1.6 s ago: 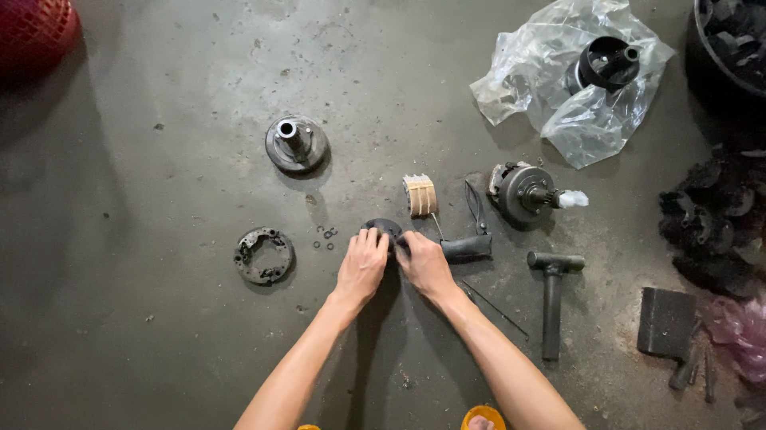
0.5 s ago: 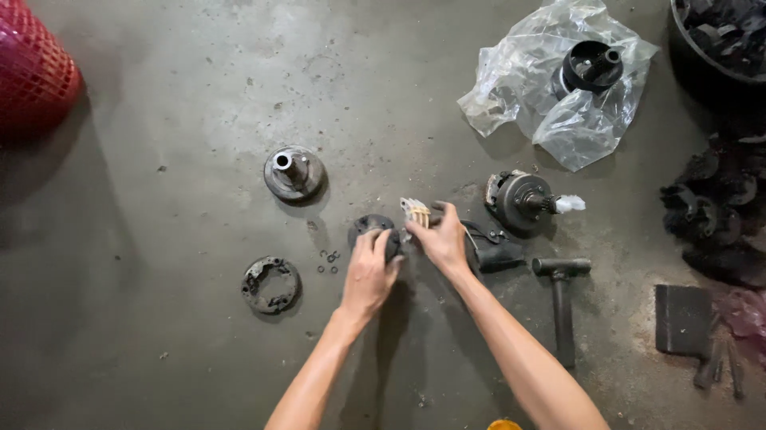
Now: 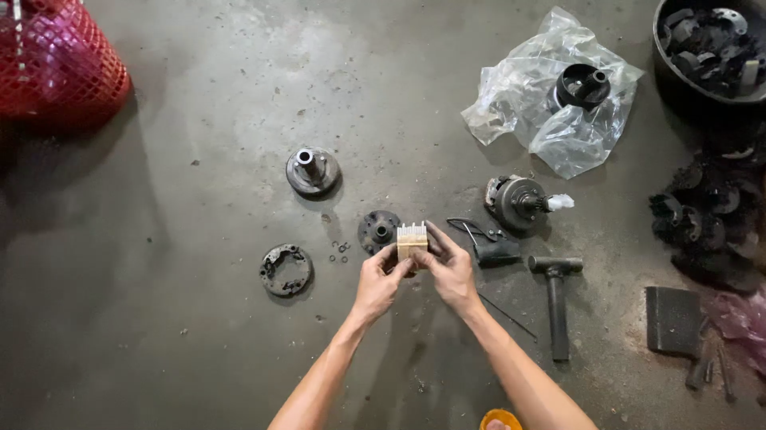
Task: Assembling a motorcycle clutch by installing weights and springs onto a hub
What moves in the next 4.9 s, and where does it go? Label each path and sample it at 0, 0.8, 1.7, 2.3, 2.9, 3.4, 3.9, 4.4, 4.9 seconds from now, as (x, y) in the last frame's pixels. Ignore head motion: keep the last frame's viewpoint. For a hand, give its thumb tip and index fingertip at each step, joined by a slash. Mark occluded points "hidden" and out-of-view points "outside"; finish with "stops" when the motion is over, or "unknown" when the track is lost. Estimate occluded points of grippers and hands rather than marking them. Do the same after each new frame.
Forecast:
dark round clutch hub plate: (379, 231) (379, 231) (379, 231) (379, 231) (381, 230) (388, 241) (392, 240) (397, 243) (384, 240)
new silver clutch shoe: (421, 242) (406, 267) (406, 289) (412, 285) (410, 244) (409, 259) (412, 267) (401, 279) (397, 281)
new silver clutch shoe: (412, 242) (394, 269) (391, 279) (389, 280) (384, 234) (390, 242) (391, 244) (393, 242) (396, 248)
new silver clutch shoe: (402, 242) (383, 272) (381, 277) (378, 283) (377, 237) (384, 246) stops
tan rubber band: (412, 241) (397, 265) (449, 256) (387, 96) stops
left hand: (412, 261)/(409, 245) (419, 291)/(398, 271) (407, 295)/(394, 281) (399, 293)/(388, 290) (384, 245)/(378, 234) (385, 254)/(382, 242) (386, 256)/(384, 244) (384, 249)/(383, 240) (388, 240)/(399, 244)
right hand: (417, 254)/(426, 222) (418, 278)/(417, 249) (457, 256)/(459, 258) (394, 306)/(409, 262) (406, 253)/(406, 231) (407, 269)/(411, 249) (415, 287)/(417, 258) (406, 293)/(405, 279) (396, 268)/(401, 248)

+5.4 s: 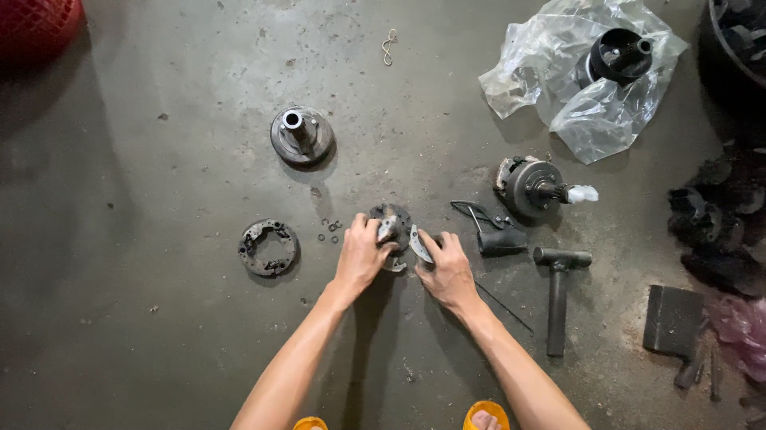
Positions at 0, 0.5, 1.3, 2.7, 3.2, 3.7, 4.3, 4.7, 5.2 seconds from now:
new silver clutch shoe: (394, 265) (378, 251) (357, 232) (370, 205) (370, 205) (370, 205) (370, 205) (375, 202) (374, 197)
new silver clutch shoe: (420, 245) (404, 268) (359, 264) stops
new silver clutch shoe: (387, 228) (397, 228) (443, 237) (411, 248) (415, 248) (415, 248) (418, 250) (415, 248) (410, 245)
left hand: (395, 246)/(382, 228) (397, 241)/(395, 225) (401, 243)/(390, 233) (324, 236)/(324, 225) (305, 235)/(304, 228) (305, 240)/(306, 236) (372, 231)/(379, 228) (384, 214)/(386, 211) (379, 205)/(378, 207)
right hand: (420, 264)/(419, 231) (404, 292)/(405, 253) (443, 255)/(443, 221) (415, 258)/(416, 232) (319, 228)/(318, 223) (330, 223)/(333, 223) (414, 246)/(415, 241) (409, 241)/(415, 235) (407, 240)/(409, 235)

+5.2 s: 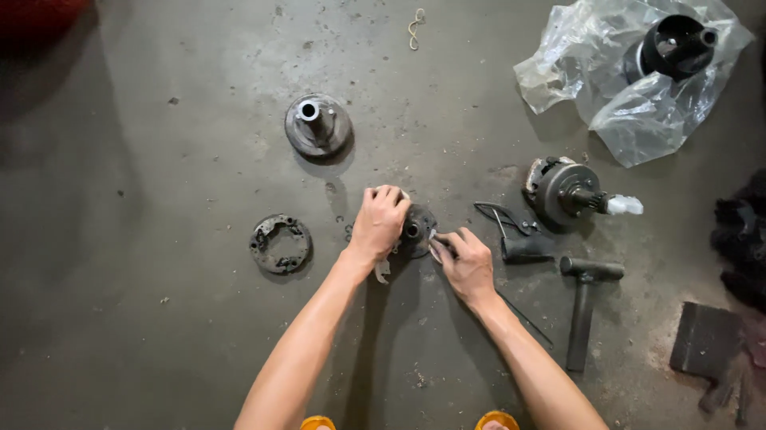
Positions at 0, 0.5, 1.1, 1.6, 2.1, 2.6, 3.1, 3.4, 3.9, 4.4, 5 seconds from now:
new silver clutch shoe: (436, 248) (433, 247) hidden hidden hidden hidden (451, 254) stops
worn dark clutch shoe: (284, 222) (284, 222) (284, 222) (284, 222) (284, 222) (304, 237) (335, 237) (347, 238) (340, 272) (351, 245) (342, 252)
worn dark clutch shoe: (294, 259) (294, 259) (294, 259) (294, 259) (294, 259) (316, 262) (321, 261) (333, 261) (334, 291) (350, 289) (345, 271)
worn dark clutch shoe: (259, 250) (259, 250) (259, 250) (259, 250) (259, 250) (288, 259) (297, 245) (311, 251) (317, 276) (309, 270) (323, 255)
left hand: (405, 204)/(404, 206) (332, 218)/(328, 207) (345, 235)/(344, 233) (397, 262)/(393, 259) (278, 232)/(275, 230) (300, 246)/(293, 232) (302, 265)/(299, 244) (288, 263)/(302, 245) (302, 276)/(312, 268) (325, 281)/(324, 267) (328, 265)/(330, 262)
right hand: (434, 244)/(436, 239) (430, 239)/(439, 230) (404, 240)/(401, 236) (401, 253)/(398, 251) (394, 246)/(394, 242) (395, 259)/(393, 240) (331, 257)/(337, 235) (343, 258)/(343, 244) (347, 285)/(341, 273) (348, 267)/(345, 246) (337, 259)/(329, 246)

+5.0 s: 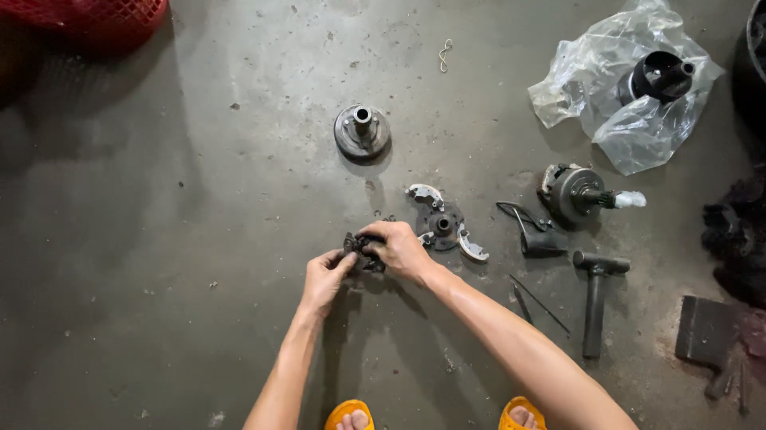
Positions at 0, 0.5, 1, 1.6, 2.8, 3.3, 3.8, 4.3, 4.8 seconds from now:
worn dark clutch shoe: (370, 244) (367, 234) (362, 229) (327, 217) stops
worn dark clutch shoe: (371, 263) (367, 260) (360, 262) (354, 261) (361, 228) (371, 236) (373, 219) (370, 239) (367, 237)
worn dark clutch shoe: (351, 248) (349, 239) (343, 241) (330, 260) (344, 246) (341, 241) (355, 248) (346, 246) (348, 246)
left hand: (355, 257)/(356, 255) (350, 244)/(353, 247) (346, 247)/(345, 249) (333, 266)/(334, 264) (345, 248)/(342, 239) (348, 247)/(340, 247) (352, 244)/(358, 240) (336, 233)/(337, 229) (340, 234)/(337, 230)
right hand: (366, 249)/(359, 237) (367, 236)/(359, 226) (359, 242)/(363, 209) (361, 220)/(363, 187) (361, 246)/(360, 227) (377, 243)/(362, 233) (357, 216)/(368, 218) (361, 229)/(362, 228) (363, 231)/(363, 232)

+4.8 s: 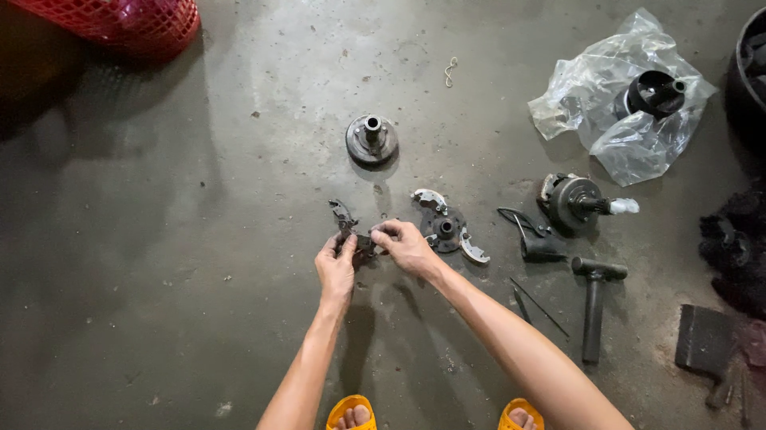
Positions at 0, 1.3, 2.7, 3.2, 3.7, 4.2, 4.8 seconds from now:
worn dark clutch shoe: (377, 241) (371, 264) (351, 226) (365, 226) (372, 233) (333, 222) (350, 232)
thin metal rod: (540, 308) (540, 308) (419, 221) (424, 232) (436, 231) (446, 230) (419, 227)
left hand: (351, 237)/(349, 234) (362, 254)/(355, 248) (355, 232)/(350, 229) (365, 235)/(362, 230) (367, 247)/(370, 238) (346, 237)/(337, 223) (357, 243)/(350, 221)
right hand: (373, 235)/(374, 237) (387, 243)/(389, 230) (384, 222)/(382, 218) (383, 233)/(385, 229) (371, 239)/(396, 243) (411, 229)/(416, 233) (375, 239)/(383, 238)

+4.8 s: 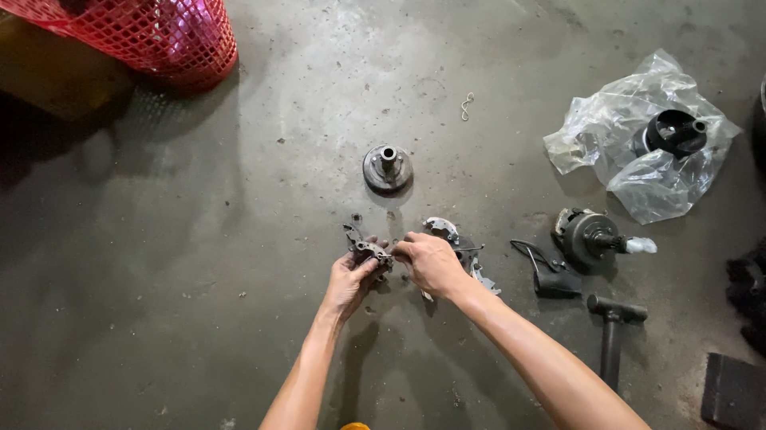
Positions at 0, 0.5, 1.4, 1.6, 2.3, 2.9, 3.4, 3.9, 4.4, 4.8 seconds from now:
worn dark clutch shoe: (372, 251) (381, 276) (326, 257) stops
worn dark clutch shoe: hidden hidden (372, 265) (376, 257) (389, 268) (378, 259) (376, 256) (376, 254) (363, 264) (363, 264)
thin metal rod: (438, 251) (438, 269) (456, 256) (443, 263) (450, 266) (455, 262) (421, 275) (430, 270) (432, 265) (434, 259)
left hand: (378, 263)/(374, 241) (388, 296)/(388, 271) (374, 276)/(370, 266) (375, 259)/(375, 252) (393, 275)/(393, 264) (376, 245)/(369, 248) (381, 247)/(366, 249) (393, 260)/(376, 253) (356, 259)/(353, 246) (360, 241)/(360, 229)
right hand: (396, 260)/(403, 259) (378, 305)/(406, 288) (424, 254)/(426, 257) (403, 266)/(409, 264) (391, 285)/(412, 278) (416, 264)/(417, 264) (403, 270)/(398, 264) (416, 267)/(404, 260) (427, 269)/(426, 277) (434, 263)/(434, 266)

